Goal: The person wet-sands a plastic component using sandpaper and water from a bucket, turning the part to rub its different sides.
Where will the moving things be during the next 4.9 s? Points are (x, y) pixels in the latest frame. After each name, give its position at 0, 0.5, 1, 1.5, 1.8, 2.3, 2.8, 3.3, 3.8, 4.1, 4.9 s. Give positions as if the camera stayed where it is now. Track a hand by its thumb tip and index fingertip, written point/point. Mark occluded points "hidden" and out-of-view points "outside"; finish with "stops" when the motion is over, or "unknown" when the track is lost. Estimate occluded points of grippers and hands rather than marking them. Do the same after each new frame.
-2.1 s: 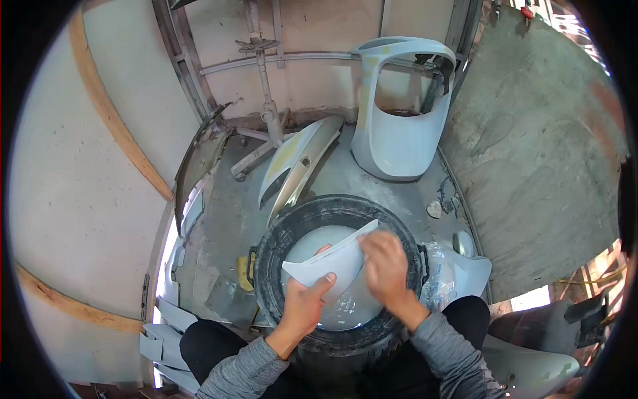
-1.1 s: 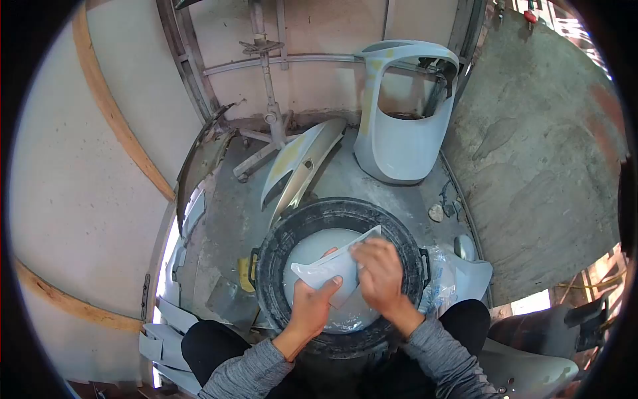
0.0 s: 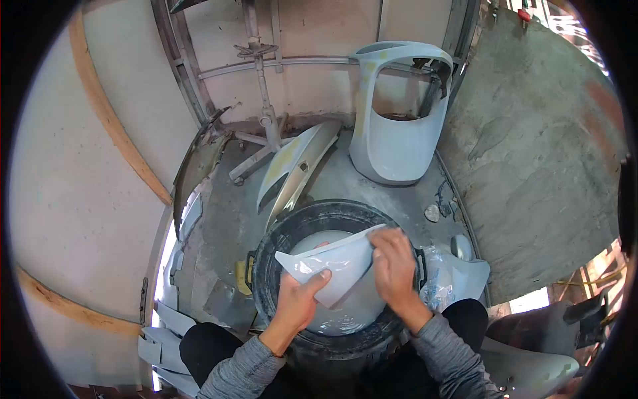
light gray triangular plastic panel: (333, 265) (331, 269) (328, 268) (306, 267) (306, 280) (306, 279) (302, 271) (310, 277) (324, 277) (323, 274) (329, 257)
dark gray sandpaper piece: hidden hidden hidden (357, 264) (347, 260) (350, 272) (354, 278) (348, 262) (359, 270) (380, 274) (332, 270)
left hand: (329, 273)/(324, 247) (331, 273)/(324, 247) (333, 275)/(329, 250) (300, 229)/(294, 227) (314, 228)/(298, 233) (316, 228)/(301, 236) (309, 219)/(296, 224) (322, 227)/(307, 230) (321, 247)/(314, 244) (320, 265)/(318, 256) (308, 257)/(315, 251)
right hand: (383, 247)/(377, 235) (360, 261)/(355, 249) (347, 263)/(341, 253) (356, 287)/(344, 266) (346, 285)/(331, 267) (345, 290)/(334, 271) (352, 300)/(339, 280) (346, 280)/(334, 262) (362, 270)/(359, 266) (372, 273)/(371, 272) (340, 284)/(331, 265)

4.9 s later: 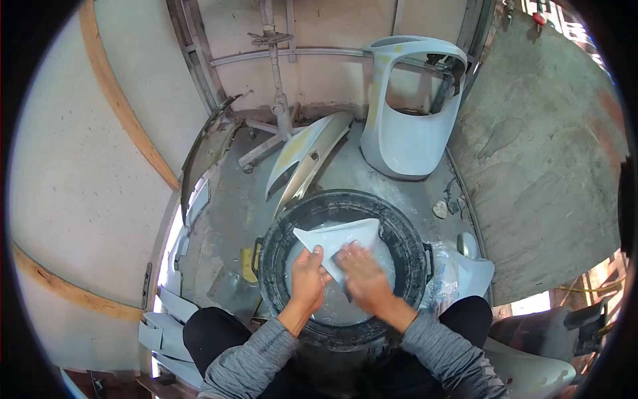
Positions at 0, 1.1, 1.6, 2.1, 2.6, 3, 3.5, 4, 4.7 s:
light gray triangular plastic panel: (339, 245) (337, 247) (336, 255) (348, 259) (346, 290) (345, 290) (349, 288) stops
dark gray sandpaper piece: (341, 259) (351, 244) (348, 241) (375, 249) (350, 254) hidden hidden hidden hidden
left hand: (319, 245)/(325, 240) (307, 238)/(315, 234) (318, 238)/(326, 236) (334, 243)/(335, 242) (355, 279)/(337, 254) (349, 280)/(334, 256) (350, 280)/(336, 253) stops
right hand: (349, 273)/(341, 254) (361, 258)/(350, 240) (355, 259)/(346, 240) (360, 259)/(358, 246) (361, 264)/(347, 248) (361, 270)/(348, 250) (362, 266)/(347, 247) (368, 253)/(357, 235) (356, 258)/(346, 240)

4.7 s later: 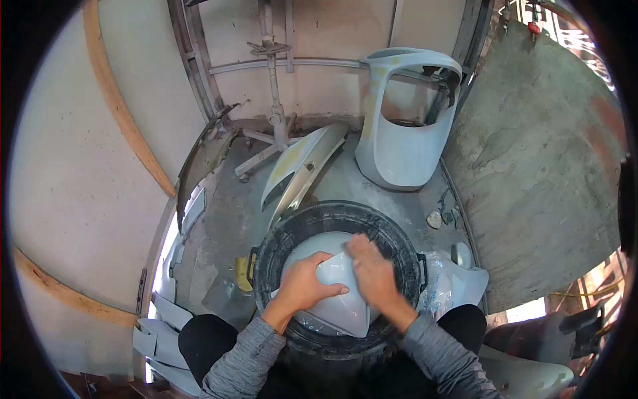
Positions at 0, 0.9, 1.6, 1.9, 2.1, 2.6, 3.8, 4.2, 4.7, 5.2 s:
light gray triangular plastic panel: (343, 293) (323, 288) (326, 286) (331, 274) (329, 273) (321, 269) (325, 254) (326, 254) (329, 254) (331, 255)
dark gray sandpaper piece: hidden (334, 284) (339, 275) (371, 268) (364, 282) (336, 277) (340, 258) (337, 259) stops
left hand: (345, 289)/(333, 262) (318, 245)/(312, 252) (327, 241)/(318, 253) (329, 264)/(317, 258) (323, 267)/(318, 264) (319, 273)/(317, 277) (312, 257)/(324, 260) (311, 260)/(322, 265) (306, 262)/(319, 264) (309, 266)/(323, 265)
right hand: (350, 268)/(341, 251) (353, 294)/(335, 282) (354, 284)/(339, 267) (374, 260)/(370, 258) (366, 275)/(363, 275) (335, 277)/(336, 273) (335, 282)/(323, 267) (342, 274)/(329, 257) (333, 289)/(318, 273) (333, 291)/(317, 274)

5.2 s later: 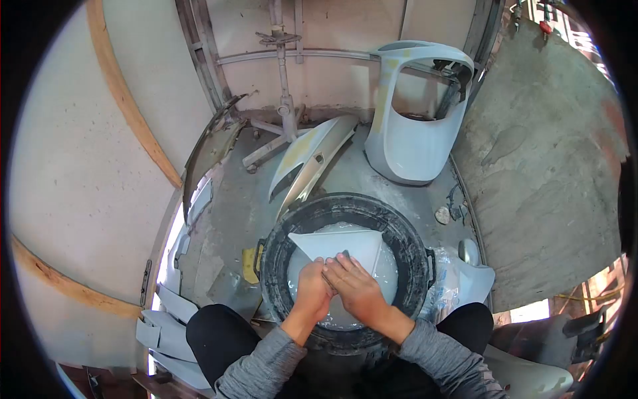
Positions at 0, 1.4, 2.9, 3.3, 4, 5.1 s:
light gray triangular plastic panel: (341, 248) (344, 262) (338, 251) (342, 245) (337, 259) (332, 253)
dark gray sandpaper piece: (345, 256) (364, 238) hidden hidden hidden (359, 252)
left hand: (318, 260)/(332, 258) (317, 254)/(329, 266) (317, 251)/(329, 250) (312, 251)/(325, 250) (304, 255)/(319, 249) (297, 254)/(315, 254)
right hand: (342, 285)/(327, 267) (365, 255)/(354, 236) (358, 267)/(344, 248) (344, 282)/(330, 262) (376, 246)/(365, 229) (374, 264)/(358, 245)

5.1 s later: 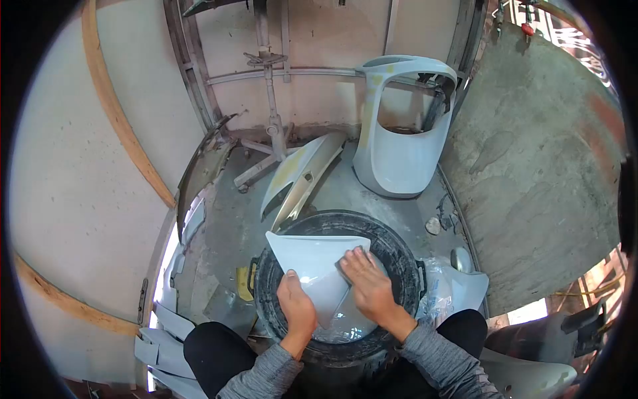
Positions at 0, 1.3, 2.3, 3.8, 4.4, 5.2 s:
light gray triangular plastic panel: (321, 269) (322, 291) (338, 300) (334, 271) (332, 272) (332, 276)
dark gray sandpaper piece: (347, 267) (336, 290) (347, 262) (382, 238) hidden hidden
left hand: (288, 271)/(305, 271) (321, 290)/(316, 292) (338, 295)/(339, 282) (305, 250)/(308, 241) (306, 253)/(308, 243) (326, 264)/(327, 255)
right hand: (362, 278)/(345, 261) (337, 290)/(335, 287) (353, 275)/(345, 258) (383, 250)/(378, 236) (377, 262)/(371, 239) (355, 271)/(350, 247)

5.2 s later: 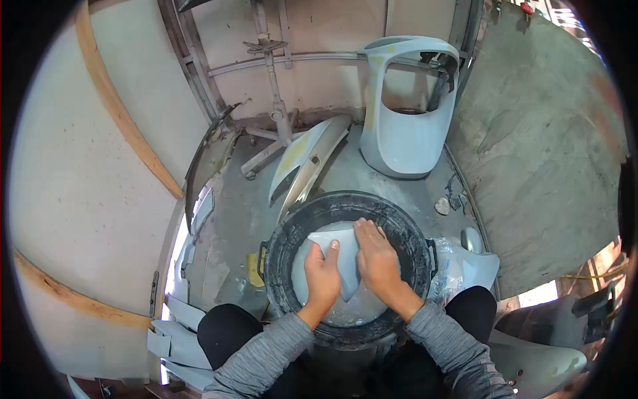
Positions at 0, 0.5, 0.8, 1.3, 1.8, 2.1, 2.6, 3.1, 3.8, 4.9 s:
light gray triangular plastic panel: (342, 254) (348, 264) (347, 262) (330, 254) (335, 275) (340, 272) (334, 262) (342, 235) (353, 223) (350, 219)
dark gray sandpaper piece: hidden hidden hidden (377, 250) (369, 272) (363, 270) (358, 256) (374, 235) (387, 225) (387, 225)
left hand: (335, 242)/(336, 234) (349, 252)/(350, 241) (346, 249)/(350, 239) (304, 232)/(306, 230) (313, 259)/(311, 270) (324, 258)/(325, 265) (296, 246)/(301, 251) (315, 216)/(321, 215) (360, 255)/(321, 211) (355, 253)/(322, 204)
right hand: (365, 249)/(359, 224) (360, 250)/(349, 227) (363, 251)/(352, 229) (377, 248)/(375, 242) (367, 271)/(369, 263) (360, 271)/(359, 265) (354, 257)/(361, 247) (368, 231)/(364, 224) (381, 221)/(379, 213) (380, 222)/(379, 213)

